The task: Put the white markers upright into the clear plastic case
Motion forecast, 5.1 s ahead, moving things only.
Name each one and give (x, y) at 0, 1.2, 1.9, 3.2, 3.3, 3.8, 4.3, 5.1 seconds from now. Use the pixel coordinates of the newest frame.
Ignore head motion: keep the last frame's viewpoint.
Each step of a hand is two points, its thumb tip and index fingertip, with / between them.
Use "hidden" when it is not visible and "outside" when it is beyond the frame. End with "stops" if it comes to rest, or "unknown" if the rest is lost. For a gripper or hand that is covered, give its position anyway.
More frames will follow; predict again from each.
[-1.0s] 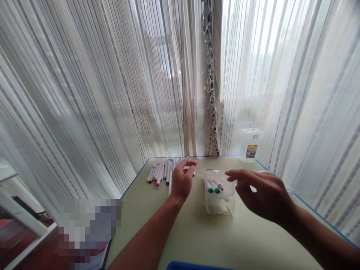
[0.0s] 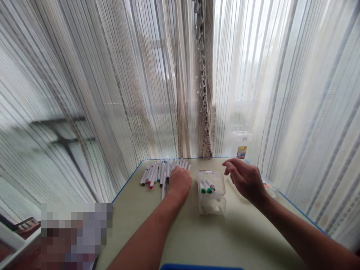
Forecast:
white marker with dark gray ends: hidden (213, 160) (209, 166) stops
left hand: (189, 177)/(190, 179) (197, 168)/(203, 163) (187, 166)/(192, 164) stops

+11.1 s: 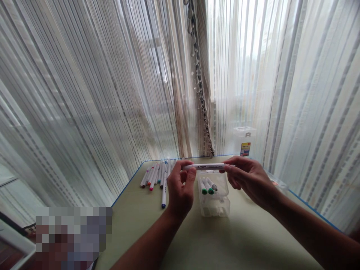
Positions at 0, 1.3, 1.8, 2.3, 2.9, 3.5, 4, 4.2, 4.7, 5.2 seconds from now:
left hand: (194, 168)/(193, 168) (184, 165)/(188, 165) stops

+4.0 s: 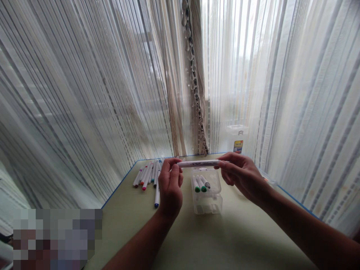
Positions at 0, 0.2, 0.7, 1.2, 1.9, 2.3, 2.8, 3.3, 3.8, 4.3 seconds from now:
left hand: (177, 164)/(181, 164) (177, 164)/(181, 164) (177, 164)/(182, 165) (177, 163)/(182, 164) (177, 164)/(182, 165) (177, 164)/(182, 165) (178, 164)/(182, 166) (189, 165)/(182, 167) (183, 164)/(181, 167) (177, 164)/(181, 167)

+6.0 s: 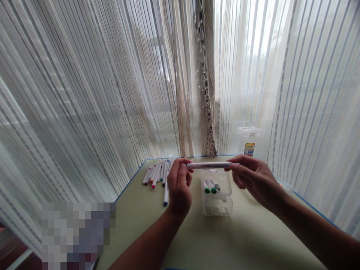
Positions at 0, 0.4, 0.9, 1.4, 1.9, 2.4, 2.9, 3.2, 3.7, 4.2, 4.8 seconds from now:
left hand: (184, 164)/(191, 166) (187, 166)/(192, 164) (192, 168)/(193, 166) (189, 166)/(192, 168) (197, 166)/(190, 170) (197, 168)/(191, 168) (195, 164)/(190, 170) (197, 166)/(192, 169) (199, 168)/(193, 167) (197, 165)/(192, 169) (188, 165)/(192, 167)

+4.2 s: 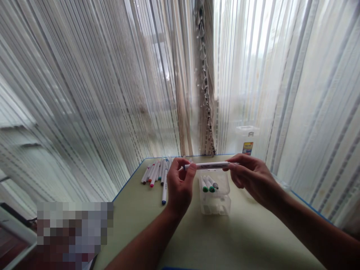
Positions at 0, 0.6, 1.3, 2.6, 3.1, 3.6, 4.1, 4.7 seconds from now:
left hand: (195, 164)/(190, 168) (186, 164)/(191, 166) (183, 162)/(188, 163) (184, 163)/(188, 162) stops

